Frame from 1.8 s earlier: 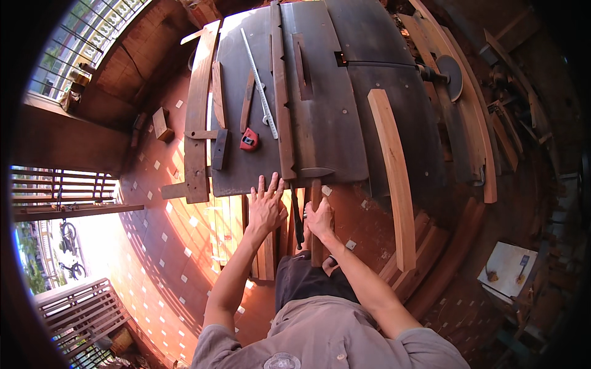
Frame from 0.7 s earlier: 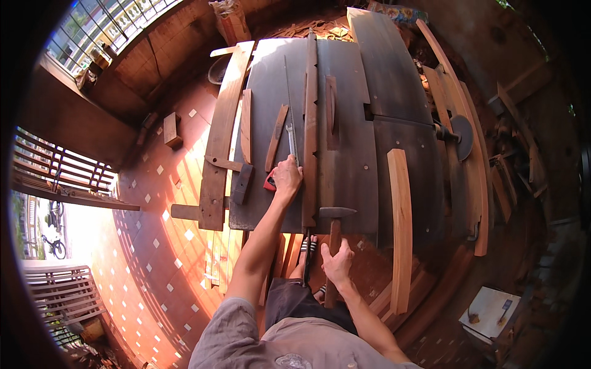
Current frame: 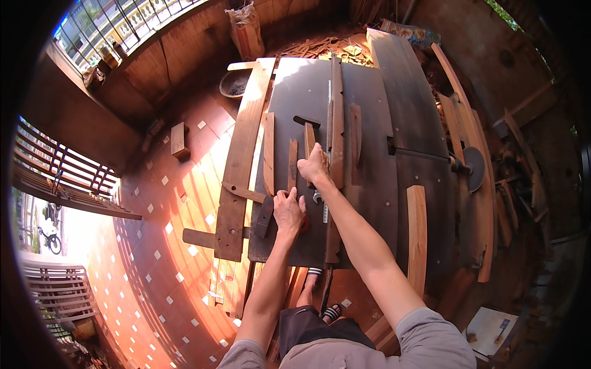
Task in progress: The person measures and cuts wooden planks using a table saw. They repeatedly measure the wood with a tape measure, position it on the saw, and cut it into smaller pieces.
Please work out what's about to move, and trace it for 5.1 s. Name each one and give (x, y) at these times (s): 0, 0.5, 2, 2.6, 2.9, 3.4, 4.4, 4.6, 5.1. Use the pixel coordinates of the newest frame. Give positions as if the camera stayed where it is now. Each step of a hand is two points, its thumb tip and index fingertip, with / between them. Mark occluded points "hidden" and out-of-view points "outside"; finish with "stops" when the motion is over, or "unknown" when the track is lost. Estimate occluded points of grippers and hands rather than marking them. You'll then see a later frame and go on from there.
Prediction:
light wooden plank: (417, 249) (417, 249) (338, 280) (339, 268) (340, 267) (341, 251) (343, 234) (343, 232) (346, 227)
hammer with wooden handle: (310, 146) (305, 133) stops
left hand: (302, 200)/(293, 188) (326, 220)/(316, 203) (349, 242)/(350, 214) (349, 224)/(349, 196) (347, 221)/(349, 193) (350, 206)/(351, 178) (351, 200)/(349, 171) (352, 197)/(349, 167) unknown
right hand: (305, 162)/(317, 146) (397, 255)/(413, 244) (328, 314)/(345, 288) (330, 355)/(340, 327) (340, 338)/(340, 321) (344, 324)/(344, 305) (348, 309)/(347, 287) (348, 308)/(348, 283) (346, 306)/(348, 278)

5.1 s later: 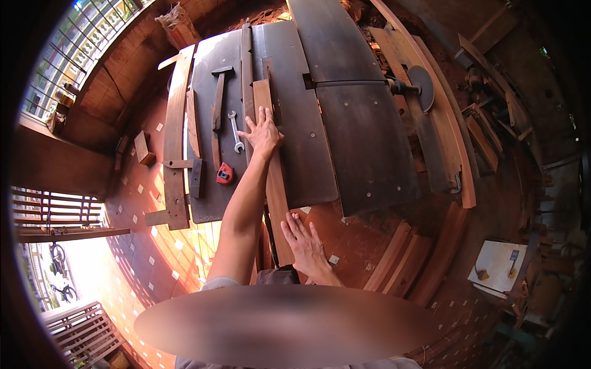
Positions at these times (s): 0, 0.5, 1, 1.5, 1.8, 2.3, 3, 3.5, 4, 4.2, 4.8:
light wooden plank: (274, 170) (271, 163) (272, 158) (271, 148) (267, 142) (265, 129) (264, 115) (262, 107) (262, 94) (259, 88) (260, 75)
right hand: (297, 254)/(285, 221) (294, 248)/(283, 212) (292, 234)/(282, 204) (295, 229)/(281, 193) (293, 223)/(279, 184) (288, 207)/(276, 169) (286, 190)/(273, 152) (317, 191)/(328, 159) (361, 196)/(378, 176) (360, 198)/(378, 176) unknown

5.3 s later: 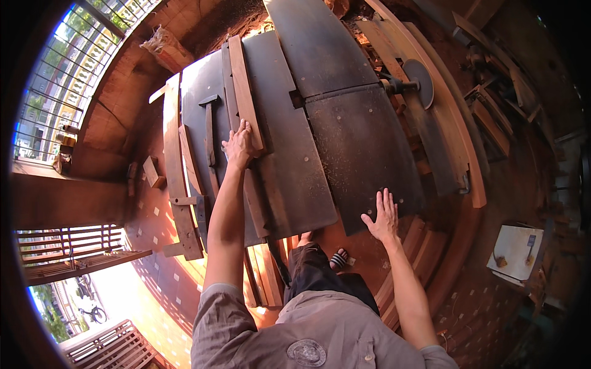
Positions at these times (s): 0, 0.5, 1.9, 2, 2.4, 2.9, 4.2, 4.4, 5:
light wooden plank: (243, 92) (243, 81) (235, 51) (237, 51) (231, 47) (252, 62) (393, 200) (398, 207) (405, 217)
hammer with wooden handle: (210, 128) (210, 128) (210, 128) (210, 128) (210, 128) (210, 128) (213, 129) (207, 112) (216, 69)
left hand: (259, 154)/(247, 122) (258, 141)/(245, 110) (244, 70)/(231, 72) (244, 72)/(228, 72) (233, 57)/(234, 60) (246, 98)/(250, 102) (213, 148)/(209, 145) (213, 117)/(212, 118) (216, 68)/(218, 69)

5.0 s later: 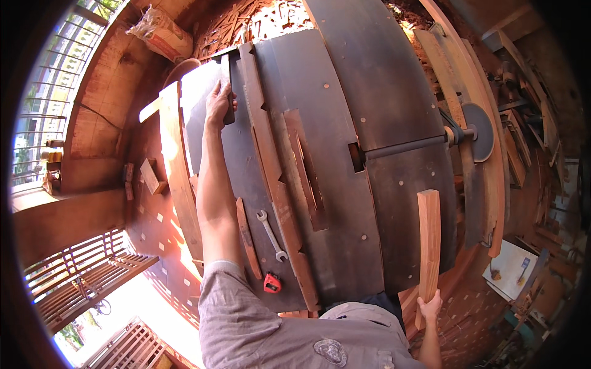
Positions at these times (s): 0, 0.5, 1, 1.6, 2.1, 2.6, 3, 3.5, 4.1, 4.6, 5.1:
light wooden plank: (429, 256) (431, 256) (427, 253) (422, 288) (429, 266) (429, 266) (429, 266) (429, 266) (429, 266) (426, 264) (425, 282)
hammer with wooden handle: (226, 79) (216, 81) (198, 167) (359, 309) (337, 307) (340, 311) (286, 296) (272, 294) stops
steel ruler: (261, 184) (261, 184) (261, 184) (261, 184) (261, 184) (261, 184) (261, 184) (276, 178) (261, 289) (333, 322) (385, 285)
red tape measure: (272, 283) (272, 283) (272, 283) (272, 283) (272, 283) (272, 283) (266, 290) (258, 297) stops
left hand: (229, 83)/(229, 81) (224, 82)/(221, 81) (221, 191)/(219, 185) (333, 319)/(328, 313) (314, 309)/(304, 293) (298, 290)/(289, 281) (268, 287)/(265, 282) (266, 299)/(262, 294) (284, 306)/(289, 299) (353, 326)/(353, 320) (403, 286)/(403, 282)
right hand: (420, 300)/(434, 290) (420, 300)/(435, 290) (428, 293)/(441, 279) (347, 308)/(347, 308) (333, 305)/(339, 301) (332, 313)/(337, 308) (293, 303)/(293, 288) (281, 248)/(283, 248) (317, 341)/(320, 341) (414, 311)/(427, 298) (435, 283)/(432, 274)

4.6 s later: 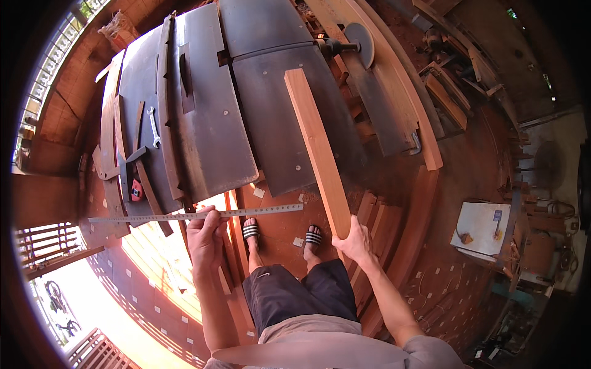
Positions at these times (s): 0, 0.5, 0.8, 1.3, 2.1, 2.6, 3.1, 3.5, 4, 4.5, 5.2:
hammer with wooden handle: (147, 185) (147, 185) (147, 185) (147, 185) (147, 185) (147, 185) (147, 185) (147, 185) (148, 177) (139, 181) (144, 48)
steel ruler: (196, 216) (268, 184) (273, 185) (277, 185) (274, 186) (272, 186) (266, 196) (155, 177) (171, 134) stops
left hand: (211, 211)/(213, 205) (289, 180)/(288, 176) (295, 182)/(294, 177) (295, 184)/(295, 178) (297, 184)/(297, 178) (296, 184)/(297, 179) (298, 192)/(300, 188) (169, 193)/(175, 195) (158, 159)/(152, 160) (159, 210)/(157, 211) (147, 52)/(144, 54)
right hand: (332, 236)/(347, 219) (340, 180)/(335, 173) (336, 175)/(331, 173) (335, 174)/(332, 171) (336, 174)/(332, 171) (336, 174)/(332, 172) (345, 184)/(341, 180) (319, 240)/(315, 242) (319, 229)/(316, 229) (351, 226)/(349, 228) (361, 234)/(363, 233)

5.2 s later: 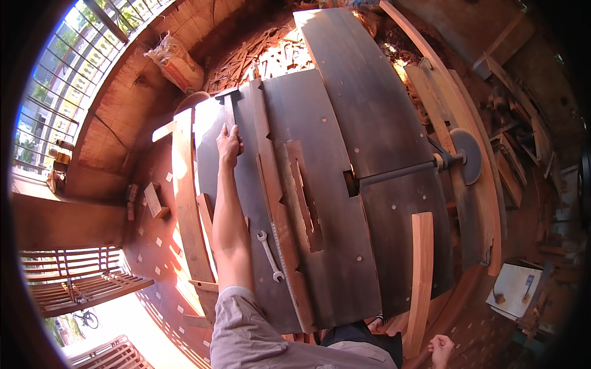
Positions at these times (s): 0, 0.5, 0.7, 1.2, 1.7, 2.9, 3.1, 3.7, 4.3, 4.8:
light wooden plank: (421, 281) (421, 281) (421, 281) (421, 281) (421, 283) (334, 338) (330, 333) (319, 318) (317, 308) (316, 298)
hammer with wooden handle: (230, 116) (234, 108) (242, 108) (210, 189) (240, 257) (253, 278) stops
left hand: (237, 126)/(229, 122) (245, 117)/(236, 114) (247, 121)/(241, 117) (230, 203)/(223, 203) (248, 269)/(236, 262) outside outside/(340, 368) (330, 364)/(332, 359) (326, 357)/(321, 349) (326, 350)/(313, 342)
right hand: (435, 338)/(435, 335) (437, 335)/(437, 334) (433, 335)/(435, 333) (424, 322)/(443, 314) (411, 302)/(427, 296) (336, 345)/(337, 330) (327, 325)/(339, 309) (312, 302)/(325, 287) (309, 293)/(323, 278) (306, 280)/(320, 264)

